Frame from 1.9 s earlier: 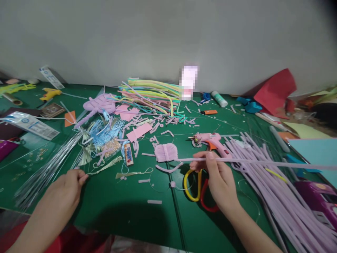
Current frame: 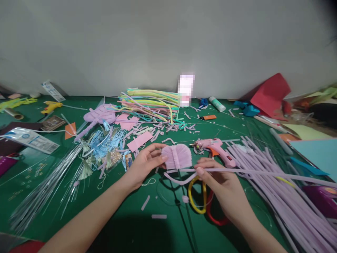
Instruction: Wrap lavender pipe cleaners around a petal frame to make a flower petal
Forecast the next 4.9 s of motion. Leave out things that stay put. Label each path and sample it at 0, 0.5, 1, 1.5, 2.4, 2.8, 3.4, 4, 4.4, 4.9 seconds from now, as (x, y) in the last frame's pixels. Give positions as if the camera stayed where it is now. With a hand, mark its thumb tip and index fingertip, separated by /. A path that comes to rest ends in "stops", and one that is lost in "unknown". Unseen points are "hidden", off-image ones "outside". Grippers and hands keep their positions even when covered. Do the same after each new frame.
lavender pipe cleaner petal on wire frame: (176, 158) (180, 161) (180, 159) (180, 160) (180, 160) (179, 160) (180, 146) (186, 146) (182, 145) (172, 139)
long lavender pipe cleaner: (250, 172) (222, 170) (230, 174) (228, 172) (234, 171) (234, 170) (252, 177) (244, 199) (274, 168) (247, 163)
left hand: (169, 156)/(168, 149) (172, 159)/(170, 150) (171, 157)/(169, 149) (172, 157)/(170, 150) (172, 172)/(174, 173) (173, 168)/(172, 168) (173, 155)/(172, 150) (184, 176)/(179, 154) (169, 164)/(167, 148) (167, 156)/(167, 149)
right hand: (196, 169)/(196, 171) (189, 170)/(185, 168) (191, 173)/(186, 170) (192, 172)/(186, 168) (192, 171)/(190, 167) (193, 169)/(191, 167) (201, 155)/(184, 152) (198, 166)/(187, 152) (258, 158)/(231, 155) (205, 157)/(203, 156)

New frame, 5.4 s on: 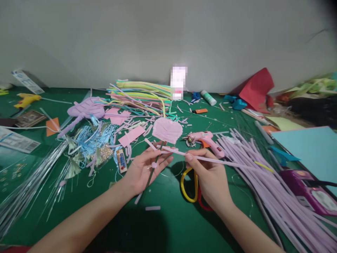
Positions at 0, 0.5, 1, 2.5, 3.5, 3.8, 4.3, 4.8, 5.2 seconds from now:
lavender pipe cleaner petal on wire frame: (167, 132) (178, 139) (186, 144) (168, 152) (170, 153) (168, 154) (165, 155) (165, 152) (164, 149)
long lavender pipe cleaner: (226, 163) (221, 157) (235, 168) (237, 166) (225, 158) (225, 189) (221, 157) (201, 128) (199, 125)
left hand: (162, 151)/(163, 144) (172, 159)/(171, 153) (171, 164)/(170, 149) (157, 158)/(161, 156) (157, 161)/(164, 155) (156, 159)/(162, 155) (157, 154)/(157, 158) (161, 159)/(161, 157) (161, 157)/(164, 159)
right hand: (186, 154)/(188, 156) (182, 158)/(185, 152) (182, 155)/(177, 150) (181, 162)/(184, 156) (184, 167)/(179, 163) (175, 166)/(168, 167) (171, 165)/(167, 167) (172, 160)/(166, 162) (172, 158)/(166, 159)

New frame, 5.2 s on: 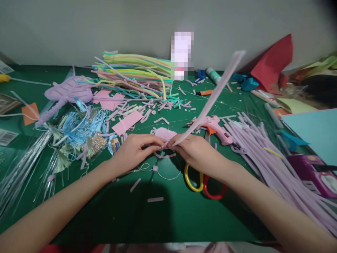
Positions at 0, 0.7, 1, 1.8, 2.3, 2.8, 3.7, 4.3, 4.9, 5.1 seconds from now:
lavender pipe cleaner petal on wire frame: (165, 137) (168, 139) (168, 139) (164, 138) (162, 135) (159, 141) (169, 141) (171, 138) (170, 145) (170, 143)
long lavender pipe cleaner: (208, 107) (202, 93) (197, 93) (162, 110) (154, 102) (155, 111) (186, 96) (149, 132) (245, 149) (207, 112)
left hand: (161, 146)/(165, 148) (172, 138)/(172, 138) (172, 139)/(171, 138) (160, 125)/(156, 122) (158, 129)/(169, 129) (152, 129)/(157, 121) (172, 142)/(181, 137) (174, 144)/(167, 140) (180, 158)/(184, 139) (180, 152)/(186, 144)
right hand: (174, 146)/(167, 148) (174, 143)/(170, 145) (173, 142)/(171, 146) (172, 139)/(171, 139) (159, 141)/(161, 145) (156, 143)/(158, 143) (165, 150)/(171, 152) (171, 147)/(178, 150) (176, 150)/(175, 150) (175, 150)/(172, 149)

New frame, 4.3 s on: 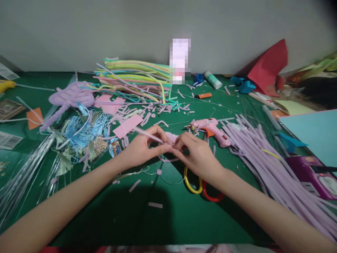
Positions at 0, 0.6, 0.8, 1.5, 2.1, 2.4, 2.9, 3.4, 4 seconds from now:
long lavender pipe cleaner: (149, 135) (242, 151) (205, 115) (136, 107) (129, 120) (130, 126) (133, 129) (136, 134) (135, 135)
left hand: (173, 146)/(167, 143) (179, 160)/(183, 142) (179, 154)/(185, 147) (166, 138)/(165, 137) (152, 139)/(147, 142) (149, 140)/(144, 144) (149, 137)/(145, 142) (164, 147)/(159, 140) (167, 155)/(167, 144)
right hand: (171, 149)/(178, 153) (176, 152)/(174, 152) (175, 152)/(172, 151) (175, 150)/(178, 152) (179, 149)/(181, 151) (184, 153)/(187, 156) (187, 153)/(190, 157) (179, 154)/(181, 157) (166, 155)/(173, 160)

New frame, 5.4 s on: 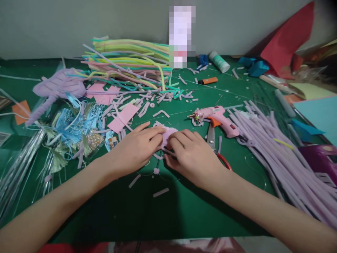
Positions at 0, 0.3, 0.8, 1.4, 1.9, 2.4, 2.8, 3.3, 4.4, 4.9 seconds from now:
lavender pipe cleaner petal on wire frame: (168, 137) (167, 138) (166, 138) (167, 138) (165, 138) (166, 138) (166, 139) (161, 133) (161, 129) (160, 127)
long lavender pipe cleaner: (126, 126) (124, 128) (124, 128) (122, 128) (121, 126) (121, 125) (115, 125) (168, 147) (167, 142) (163, 142)
left hand: (159, 146)/(166, 143) (157, 146)/(165, 143) (154, 147)/(165, 145) (157, 148)/(162, 145) (161, 148)/(164, 140) (166, 148)/(165, 125) (166, 145)/(166, 125) (163, 146)/(168, 114) (163, 143)/(167, 117) (162, 143)/(167, 116)
right hand: (169, 150)/(169, 146) (169, 146)/(168, 147) (172, 149)/(168, 151) (168, 148)/(168, 150) (167, 147)/(165, 141) (181, 148)/(179, 148) (179, 152)/(178, 150) (183, 147)/(180, 146) (181, 146)/(178, 152) (177, 149)/(172, 142)

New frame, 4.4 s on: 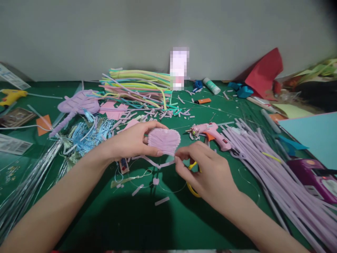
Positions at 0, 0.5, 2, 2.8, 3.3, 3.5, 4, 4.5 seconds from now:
lavender pipe cleaner petal on wire frame: (164, 142) (163, 141) (163, 139) (165, 136) stops
long lavender pipe cleaner: (168, 153) (166, 153) (169, 151) (172, 148) (177, 149) (178, 147) (180, 147) (183, 147)
left hand: (165, 154)/(169, 132) (165, 154)/(169, 132) (165, 152)/(167, 130) (170, 151)/(167, 131) (172, 153)/(167, 132) (173, 150)/(165, 133) (173, 153)/(166, 136) (174, 151)/(166, 138)
right hand: (180, 157)/(177, 162) (177, 159)/(173, 153) (179, 146)/(183, 141) (171, 148)/(169, 155) (171, 150)/(173, 156) (172, 150)/(175, 155) (176, 147)/(181, 154) (177, 148)/(183, 156)

